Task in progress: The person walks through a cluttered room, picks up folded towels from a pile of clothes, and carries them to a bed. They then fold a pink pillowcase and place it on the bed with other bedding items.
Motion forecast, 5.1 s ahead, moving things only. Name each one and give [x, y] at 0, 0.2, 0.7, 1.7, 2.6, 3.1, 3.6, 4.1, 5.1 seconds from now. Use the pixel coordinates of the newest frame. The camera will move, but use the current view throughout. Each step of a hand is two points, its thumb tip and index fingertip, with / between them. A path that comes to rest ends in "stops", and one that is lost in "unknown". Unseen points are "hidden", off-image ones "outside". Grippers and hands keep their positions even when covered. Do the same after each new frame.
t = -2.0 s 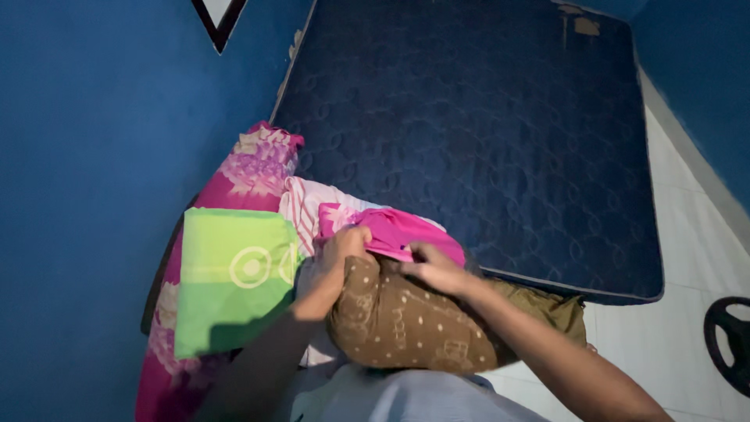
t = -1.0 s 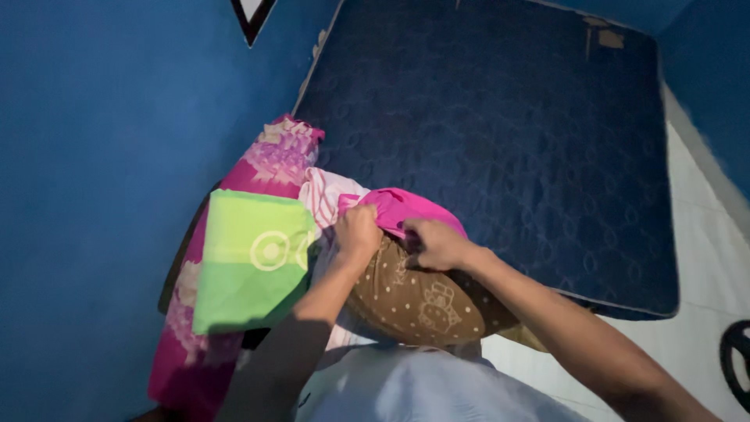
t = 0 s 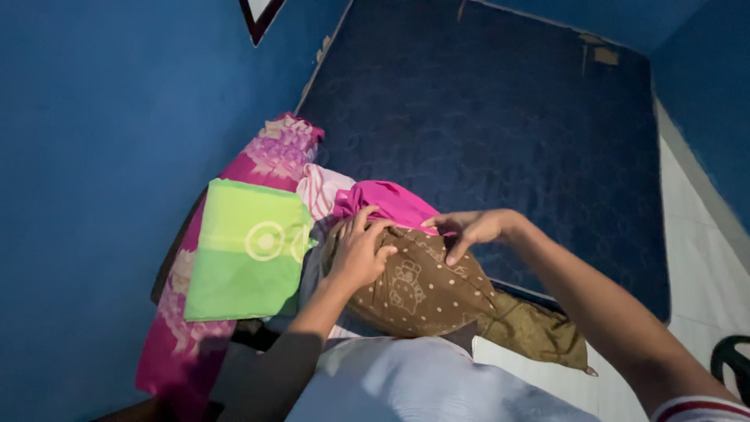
brown Hello Kitty pillow: [410, 284] [405, 285] [370, 252] [394, 250] [387, 301] [394, 310] [393, 308] [398, 308] [404, 303]
pink princess pillowcase: [387, 204] [386, 203] [378, 191] [426, 188] [371, 227] [409, 231] [409, 228] [405, 225] [413, 217]
left hand: [393, 250]/[391, 222] [384, 248]/[383, 222] [416, 280]/[411, 247] [377, 206]/[374, 179] [354, 249]/[341, 250] [399, 264]/[408, 238] [406, 243]/[420, 228] [408, 250]/[407, 245] [412, 279]/[420, 240]
right hand: [449, 266]/[417, 234] [426, 273]/[410, 236] [400, 232]/[400, 217] [440, 264]/[444, 227] [420, 252]/[418, 237] [425, 278]/[424, 257] [429, 266]/[426, 255] [443, 299]/[447, 264] [461, 287]/[447, 252]

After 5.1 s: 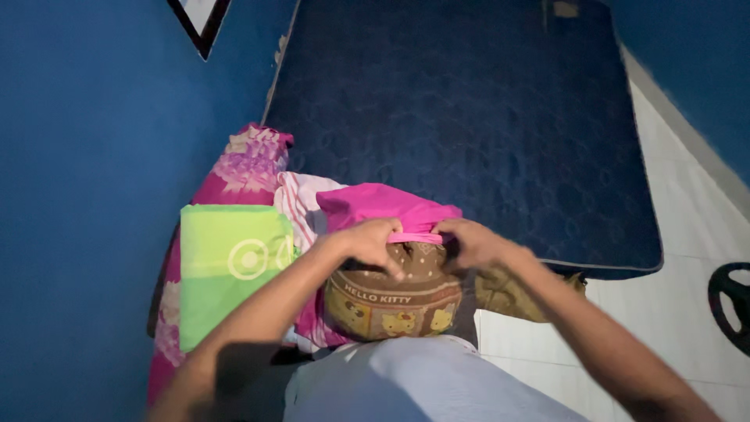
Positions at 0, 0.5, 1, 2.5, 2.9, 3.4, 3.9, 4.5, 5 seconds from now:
brown Hello Kitty pillow: [394, 298] [392, 295] [385, 286] [385, 260] [391, 254] [388, 257] [387, 250] [378, 245] [378, 247]
pink princess pillowcase: [389, 211] [398, 214] [399, 212] [387, 219] [385, 283] [381, 282] [387, 282] [380, 274] [381, 276]
left hand: [397, 273]/[400, 232] [393, 248]/[398, 244] [370, 238]/[372, 228] [359, 237]/[330, 233] [359, 244]/[338, 228] [355, 283]/[348, 272] [361, 285]/[350, 266] [334, 219]/[328, 225] [333, 245]/[328, 254]
right hand: [447, 272]/[428, 241] [436, 257]/[431, 249] [416, 260]/[409, 239] [410, 233]/[419, 223] [420, 239]/[426, 233] [403, 304]/[404, 297] [416, 292]/[413, 288] [415, 252]/[419, 231] [395, 274]/[405, 276]

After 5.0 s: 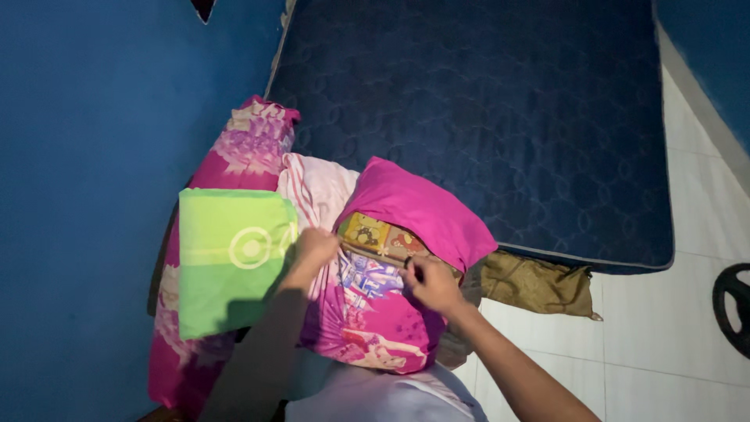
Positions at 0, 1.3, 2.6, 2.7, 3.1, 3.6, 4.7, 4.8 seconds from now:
brown Hello Kitty pillow: [384, 241] [402, 248] hidden hidden hidden hidden hidden hidden
pink princess pillowcase: [387, 272] [394, 270] [361, 279] [357, 282] [370, 279] [355, 281] [369, 279] [366, 279]
left hand: [337, 235]/[331, 245] [357, 240]/[346, 253] [300, 292]/[266, 301] [293, 290]/[262, 305] [267, 288]/[253, 284] [300, 259]/[263, 255] [260, 213]/[226, 206] [282, 219]/[247, 202]
right hand: [402, 273]/[413, 276] [443, 236]/[463, 216] [453, 239]/[458, 232] [456, 245]/[462, 245] [511, 230]/[506, 238] [407, 232]/[411, 208] [484, 193]/[486, 208] [479, 217]/[487, 228]

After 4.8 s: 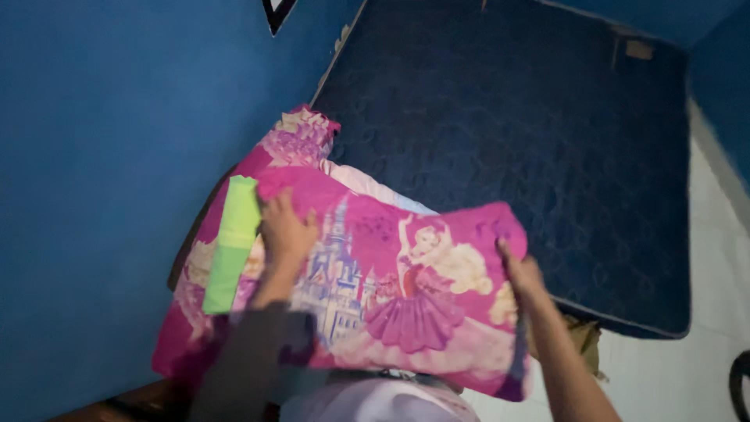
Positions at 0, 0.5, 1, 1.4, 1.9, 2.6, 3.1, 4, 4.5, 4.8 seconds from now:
brown Hello Kitty pillow: hidden hidden hidden hidden hidden [322, 283] [334, 272] hidden hidden hidden
pink princess pillowcase: [381, 284] [372, 286] [372, 283] [435, 261] [404, 241] [299, 276] [308, 281] [339, 290] [346, 289] [385, 234]
left hand: [314, 211]/[286, 191] [353, 272]/[349, 244] [356, 263]/[336, 231] [380, 193]/[370, 172] [377, 249]/[369, 229] [283, 279]/[240, 265] [301, 231]/[302, 230] [321, 262]/[320, 260] [268, 265]/[249, 287] [222, 236]/[251, 231]
right hand: [497, 244]/[502, 257] [421, 307]/[432, 279] [479, 284]/[462, 286] [459, 202]/[457, 219] [364, 207]/[380, 218] [369, 284]/[375, 284] [375, 270]/[377, 273] [369, 281]/[364, 281] [429, 267]/[433, 275] [501, 282]/[516, 251]

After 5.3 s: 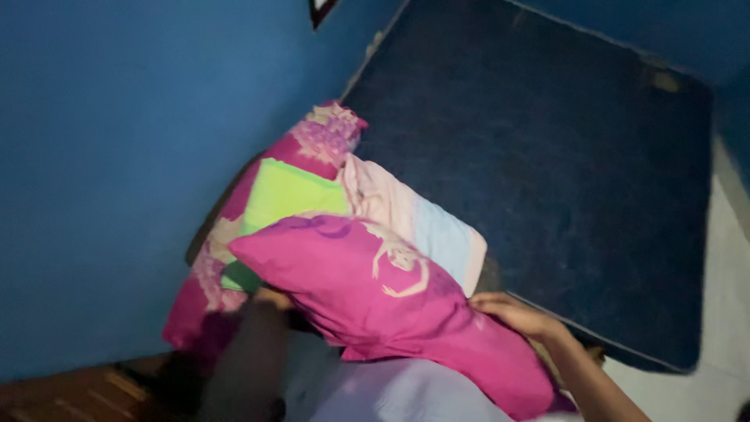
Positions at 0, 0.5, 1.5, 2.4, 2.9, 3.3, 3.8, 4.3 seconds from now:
pink princess pillowcase: [381, 299] [380, 298] [380, 252] [383, 247] [383, 252] [407, 244] [389, 262] [384, 268]
left hand: [296, 227]/[304, 237] [376, 228]/[374, 220] [319, 247]/[304, 228] [375, 199]/[364, 174] [374, 202]/[358, 192] [374, 205]/[365, 213] [373, 254]/[362, 241] [348, 235]/[328, 219]
right hand: [478, 301]/[466, 310] [427, 277]/[425, 289] [454, 234]/[483, 214] [402, 201]/[408, 181] [492, 278]/[517, 303] [501, 237]/[489, 241] [422, 239]/[432, 216] [463, 265]/[493, 265]

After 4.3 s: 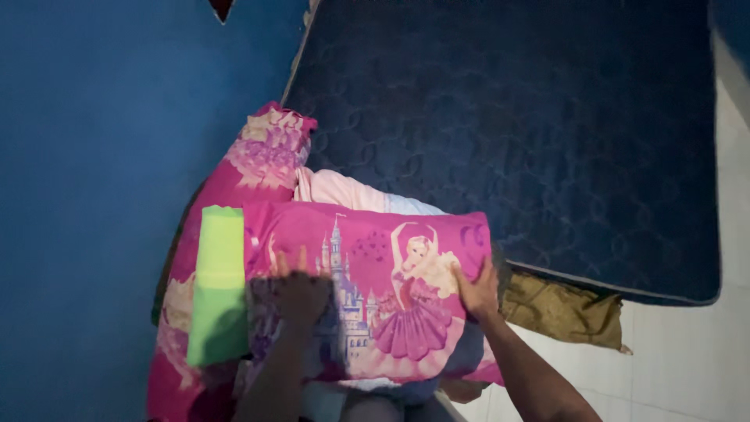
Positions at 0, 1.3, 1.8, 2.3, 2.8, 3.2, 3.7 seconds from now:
pink princess pillowcase: [369, 293] [368, 310] [331, 305] [331, 305] [331, 305] [331, 305] hidden
folded green sheet: [220, 284] [245, 272] [549, 370] outside outside outside outside
left hand: [317, 274]/[290, 261] [244, 291]/[235, 281] outside outside outside outside outside
right hand: [455, 270]/[487, 259] [423, 260]/[427, 232] [506, 326]/[490, 299] outside outside outside outside

